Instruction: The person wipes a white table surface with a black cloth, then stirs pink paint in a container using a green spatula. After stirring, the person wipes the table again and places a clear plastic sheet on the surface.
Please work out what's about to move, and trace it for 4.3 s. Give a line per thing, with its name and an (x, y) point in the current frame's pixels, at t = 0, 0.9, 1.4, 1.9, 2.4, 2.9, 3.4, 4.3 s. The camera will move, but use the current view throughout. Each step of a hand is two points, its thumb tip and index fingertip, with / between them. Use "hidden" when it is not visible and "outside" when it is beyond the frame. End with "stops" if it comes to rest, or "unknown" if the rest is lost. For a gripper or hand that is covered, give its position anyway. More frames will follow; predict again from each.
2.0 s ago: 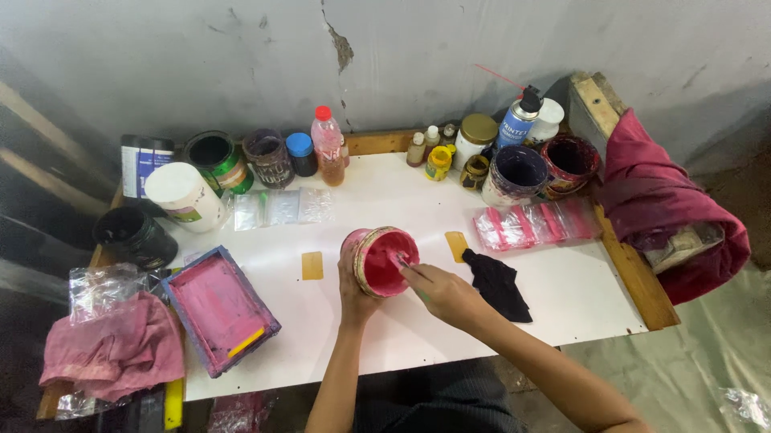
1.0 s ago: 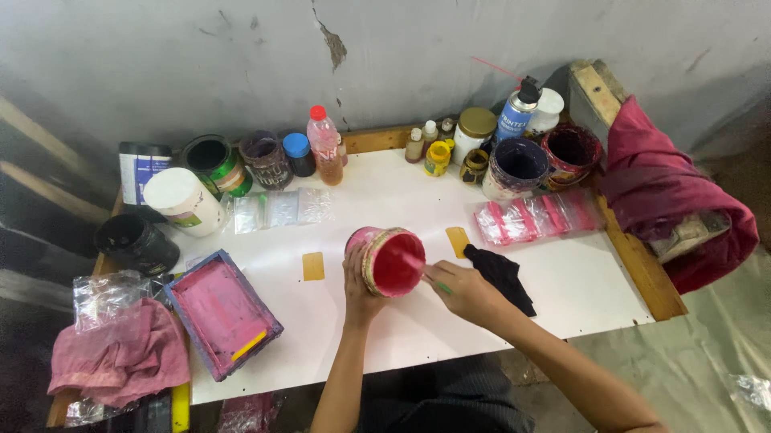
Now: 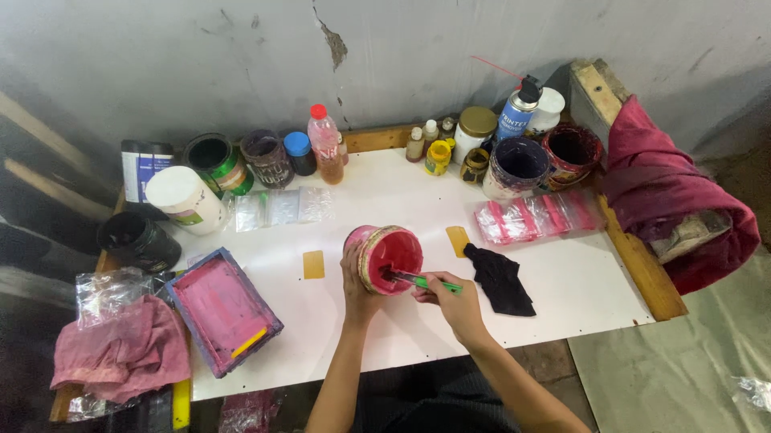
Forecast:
green-handled spatula: (416, 280) (400, 278) (386, 272) (396, 266) (402, 282) (405, 275) (408, 263) (419, 285)
left hand: (398, 270)/(363, 248) (407, 276)/(349, 240) (391, 268)/(354, 243) (399, 275)/(347, 240) (406, 278)/(353, 241) (408, 278)/(361, 244) (408, 278)/(361, 245) (408, 275)/(367, 246)
right hand: (428, 278)/(419, 275) (407, 289)/(399, 280) (383, 281)/(376, 275) (403, 282)/(389, 278) (417, 298)/(404, 301) (419, 290)/(403, 288) (421, 280)/(406, 277) (434, 283)/(427, 277)

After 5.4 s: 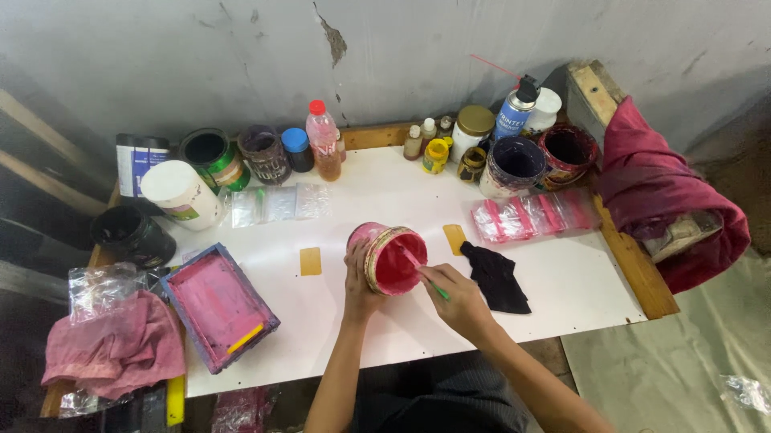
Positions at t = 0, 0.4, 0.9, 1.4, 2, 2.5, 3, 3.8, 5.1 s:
green-handled spatula: (423, 273) (412, 276) (405, 275) (412, 276) (413, 284) (426, 271) (418, 274) (435, 269) (406, 286)
right hand: (422, 279)/(415, 271) (413, 283)/(406, 277) (404, 284)/(398, 277) (413, 281)/(408, 277) (429, 283)/(420, 280) (430, 272)/(425, 267) (421, 286)/(414, 280) (437, 275)/(432, 268) (410, 303)/(407, 282)

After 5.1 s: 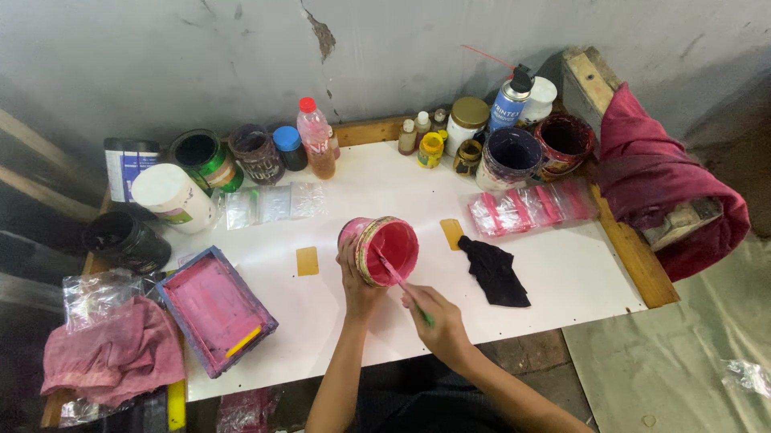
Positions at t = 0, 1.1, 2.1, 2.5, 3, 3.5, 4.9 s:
green-handled spatula: (402, 285) (423, 281) (431, 280) (397, 303) (406, 312) (431, 288) (428, 289)
left hand: (399, 267)/(356, 242) (403, 269)/(344, 243) (400, 267)/(349, 234) (390, 263)/(340, 243) (385, 261)/(338, 240) (392, 265)/(339, 244) (399, 271)/(353, 246)
right hand: (407, 302)/(403, 282) (444, 283)/(431, 278) (450, 291)/(442, 275) (410, 336)/(403, 323) (439, 350)/(422, 339) (466, 290)/(459, 291) (453, 290)/(445, 292)

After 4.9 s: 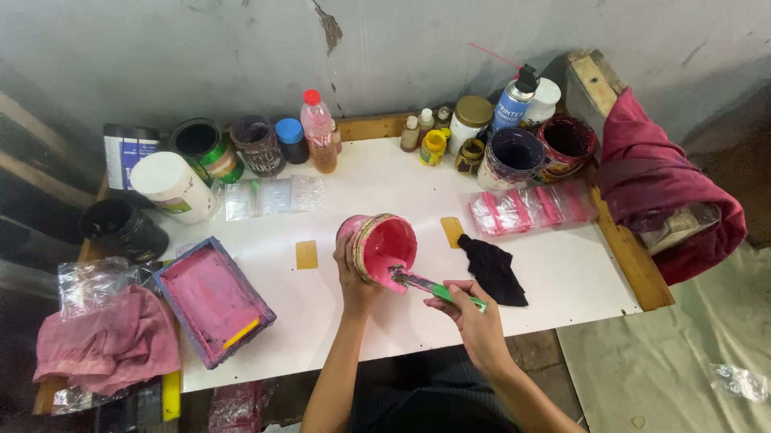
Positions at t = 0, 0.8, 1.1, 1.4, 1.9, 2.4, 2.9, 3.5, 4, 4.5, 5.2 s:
green-handled spatula: (428, 285) (406, 308) (428, 300) (427, 266) (396, 277) (416, 265) (438, 260) (427, 261) (415, 273) (395, 268) (384, 277)
left hand: (399, 267)/(353, 240) (386, 259)/(341, 236) (392, 259)/(339, 235) (398, 262)/(349, 236) (397, 267)/(355, 237) (402, 261)/(348, 227) (406, 270)/(353, 223) (404, 273)/(350, 225) (403, 272)/(352, 229) stops
right hand: (453, 286)/(445, 288) (425, 340)/(422, 330) (448, 319)/(442, 309) (435, 276)/(432, 270) (402, 292)/(397, 284) (439, 279)/(429, 273) (463, 266)/(452, 259) (441, 264)/(431, 257) (417, 282)/(409, 279) (397, 273)/(389, 271) (397, 291)/(384, 289)

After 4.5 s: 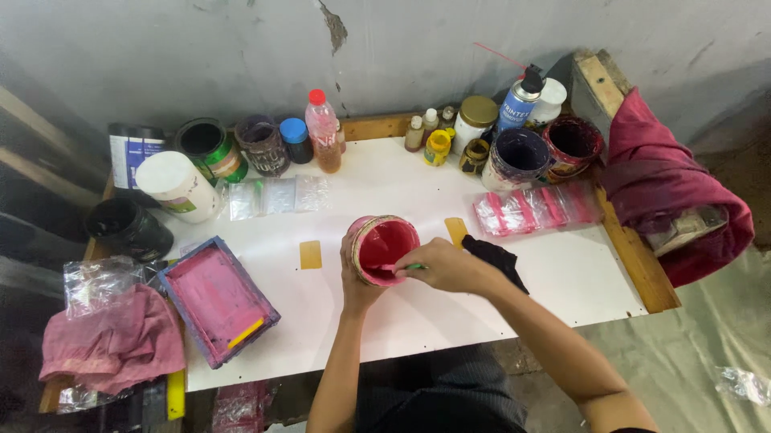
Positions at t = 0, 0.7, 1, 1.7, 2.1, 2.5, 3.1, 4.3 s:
green-handled spatula: (399, 267) (387, 276) (396, 254) (412, 252) (422, 256) (413, 262) (414, 262) (426, 249)
left hand: (405, 271)/(356, 235) (403, 261)/(354, 230) (400, 266)/(357, 235) (403, 267)/(366, 237) (395, 256)/(361, 235) stops
right hand: (401, 272)/(392, 270) (400, 291)/(387, 288) (410, 271)/(395, 268) (423, 270)/(411, 267) (432, 251)/(428, 250) (430, 258)/(424, 255) (417, 274)/(411, 268) (433, 262)/(423, 255)

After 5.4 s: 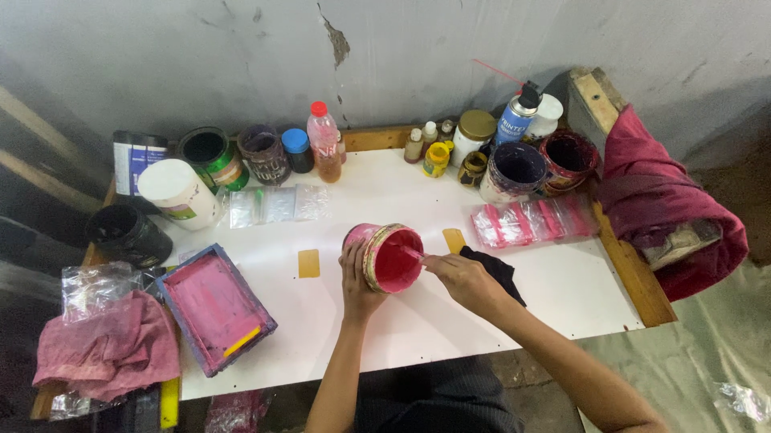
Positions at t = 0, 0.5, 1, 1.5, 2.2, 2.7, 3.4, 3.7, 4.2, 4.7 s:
green-handled spatula: (420, 257) (425, 276) (424, 278) (431, 271) (425, 283) (423, 275) (413, 268) (398, 270) (404, 266) (410, 241)
left hand: (396, 274)/(365, 247) (393, 271)/(367, 247) (395, 273)/(370, 247) (391, 273)/(365, 248) (390, 271)/(364, 247) (394, 272)/(370, 248) (391, 264)/(356, 242) (394, 261)/(349, 243) (402, 277)/(352, 243) (413, 276)/(358, 239)
right hand: (434, 269)/(419, 264) (428, 281)/(424, 275) (428, 284)/(423, 277) (434, 281)/(427, 273) (431, 288)/(427, 280) (428, 284)/(422, 275) (422, 268)/(416, 266) (413, 267)/(407, 263) (402, 270)/(396, 260) (408, 238)/(407, 239)

